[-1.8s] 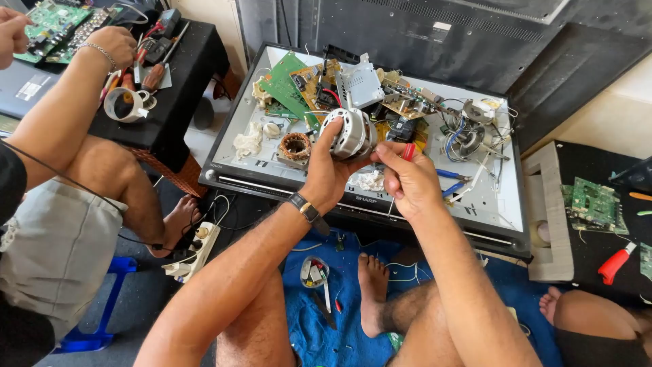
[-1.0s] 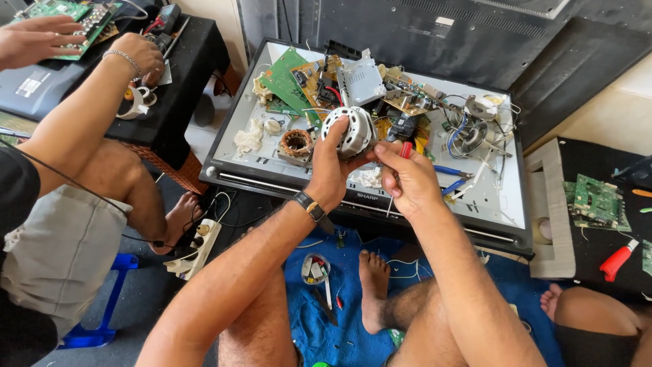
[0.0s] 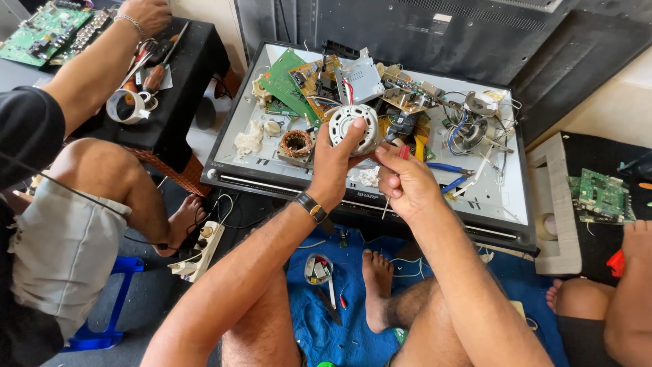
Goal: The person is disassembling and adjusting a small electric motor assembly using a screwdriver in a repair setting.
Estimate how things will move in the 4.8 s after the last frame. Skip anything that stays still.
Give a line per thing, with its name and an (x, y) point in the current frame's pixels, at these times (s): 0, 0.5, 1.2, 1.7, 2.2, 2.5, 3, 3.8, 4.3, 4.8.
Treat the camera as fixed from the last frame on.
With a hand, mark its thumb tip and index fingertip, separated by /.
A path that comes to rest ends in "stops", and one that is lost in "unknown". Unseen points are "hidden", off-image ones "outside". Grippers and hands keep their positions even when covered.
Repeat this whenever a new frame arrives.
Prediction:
silver round electric motor: (354, 129) (363, 126) (364, 137) (360, 139) (355, 141) (357, 140) (358, 138) (353, 139) stops
red-handled screwdriver: (402, 157) (413, 159) (405, 160) (399, 158) (396, 156) (396, 154) (397, 152) (417, 152) (414, 149) (410, 150)
left hand: (362, 119)/(349, 120) (367, 132)/(359, 112) (372, 148)/(347, 109) (368, 148)/(345, 118) (364, 148)/(345, 123) (366, 148)/(346, 122) (366, 147)/(347, 121) stops
right hand: (379, 149)/(381, 146) (390, 146)/(391, 141) (380, 156)/(384, 151) (377, 163)/(382, 157) (381, 160)/(378, 156) (385, 158)/(380, 154) (386, 153)/(382, 153) (412, 137)/(406, 144) (407, 135)/(402, 143) (404, 136)/(401, 142)

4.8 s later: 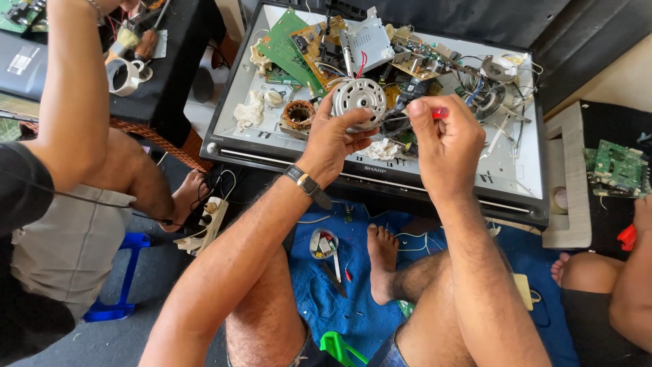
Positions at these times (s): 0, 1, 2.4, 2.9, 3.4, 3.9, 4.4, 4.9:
silver round electric motor: (359, 104) (356, 102) (351, 112) (350, 110) (348, 106) (336, 97) (312, 86) (304, 84)
red-handled screwdriver: (424, 114) (416, 120) (396, 119) (399, 111) (398, 111) (397, 114) (358, 137) (355, 134)
left hand: (369, 112)/(342, 85) (369, 113)/(334, 77) (361, 111)/(333, 102) (350, 103)/(349, 113) (355, 109)/(351, 109) (348, 99)/(341, 95) (300, 77)/(325, 83) (285, 66)/(316, 90)
right hand: (418, 98)/(414, 106) (405, 107)/(416, 112) (385, 108)/(392, 117) (385, 104)/(390, 111) (381, 110)/(387, 110) (379, 118)/(378, 114) (358, 140)/(361, 149) (360, 136)/(365, 144)

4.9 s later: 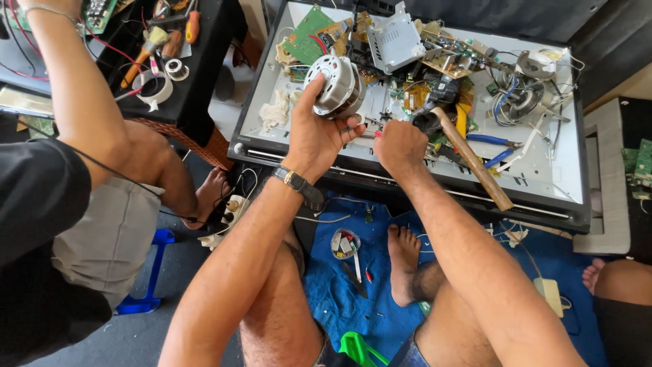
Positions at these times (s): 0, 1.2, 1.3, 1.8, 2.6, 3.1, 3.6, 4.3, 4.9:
silver round electric motor: (334, 86) (368, 89) (368, 89) (367, 86) (371, 90) (375, 92) (374, 92) (377, 92) (384, 98)
red-handled screwdriver: (379, 135) (438, 100) (440, 99) (440, 99) (429, 105) (430, 106) stops
left hand: (316, 67)/(345, 91) (359, 85)/(375, 96) (359, 83)/(374, 95) (360, 82)/(376, 92) (367, 89)/(380, 96) (374, 93)/(373, 94) (372, 93)/(374, 96) (380, 93)/(370, 86) (383, 100)/(377, 78)
right hand: (385, 136)/(389, 145) (418, 96)/(420, 92) (420, 95)/(421, 92) (419, 90)/(416, 92) (410, 98)/(409, 96) (410, 99)/(410, 99) (413, 100)/(409, 99) (408, 107)/(408, 100) (412, 110)/(413, 99)

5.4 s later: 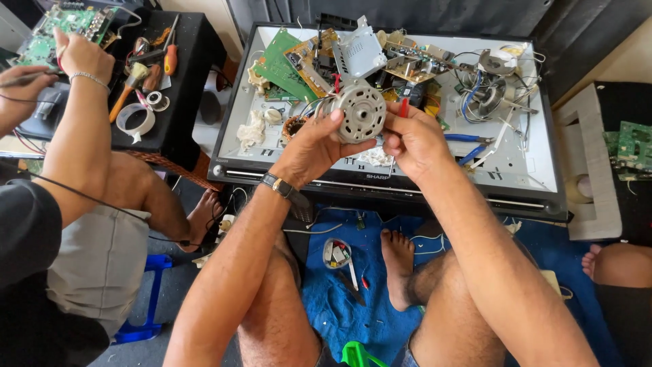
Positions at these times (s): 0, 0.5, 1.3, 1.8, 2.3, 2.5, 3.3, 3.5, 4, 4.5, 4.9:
silver round electric motor: (357, 112) (349, 108) (336, 104) (338, 113) (343, 114) (342, 115) (346, 124) (346, 124) (349, 129) (340, 123) (340, 124)
red-handled screwdriver: (403, 111) (395, 114) (407, 96) (436, 88) (423, 94) (422, 94) (409, 101) (410, 101) (410, 97) (407, 102) (403, 105)
left hand: (338, 112)/(358, 97) (324, 91)/(361, 104) (302, 85)/(349, 96) (317, 100)/(345, 99) (322, 102)/(350, 104) (324, 103)/(351, 105) (334, 112)/(355, 116) (332, 112)/(353, 115) (336, 118)/(355, 118) (324, 109)/(347, 115) (326, 109)/(349, 120)
right hand: (382, 113)/(383, 106) (375, 115)/(379, 108) (393, 91)/(380, 93) (429, 77)/(420, 90) (412, 84)/(410, 97) (408, 84)/(408, 99) (396, 94)/(400, 67) (392, 90)/(406, 68) (393, 90)/(404, 75) (391, 90)/(401, 87) (385, 96)/(399, 76)

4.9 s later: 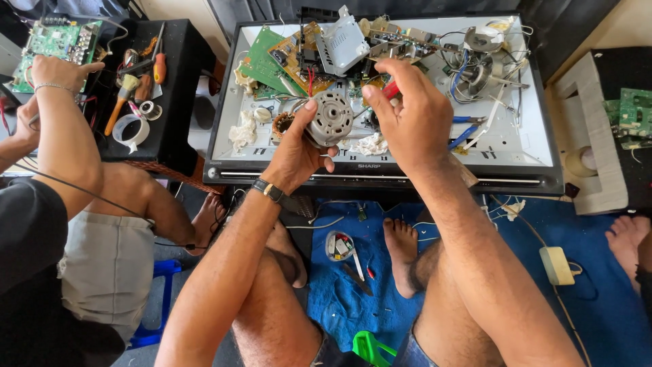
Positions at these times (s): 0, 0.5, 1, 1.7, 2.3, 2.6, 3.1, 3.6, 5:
right hand: (368, 86)/(379, 64) (382, 89)/(385, 52) (376, 96)/(377, 55) (384, 92)/(391, 45) (377, 86)/(385, 92) (378, 94)/(383, 91) (377, 96)/(387, 99) (374, 88)/(393, 102) (371, 86)/(382, 64)

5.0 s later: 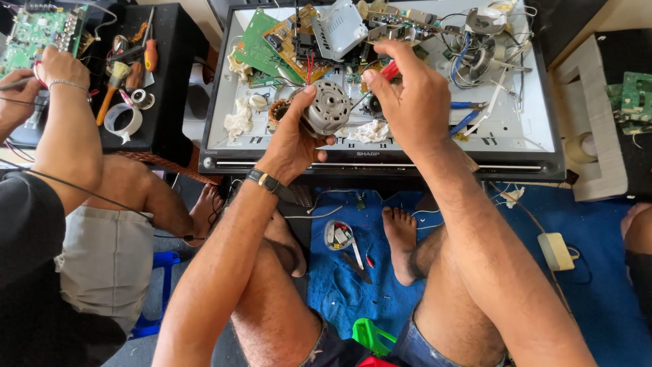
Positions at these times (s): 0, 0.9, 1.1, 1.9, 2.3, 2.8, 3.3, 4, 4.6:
red-handled screwdriver: (385, 75) (387, 79) (390, 80) (389, 86) (388, 84) (384, 89) (382, 84) (381, 85) (388, 83)
right hand: (366, 68)/(377, 44) (383, 75)/(388, 39) (375, 71)/(381, 51) (371, 77)/(381, 40) (378, 92)/(379, 51) (371, 94)/(372, 63) (363, 87)/(371, 56) (359, 86)/(379, 88) (367, 76)/(383, 82)

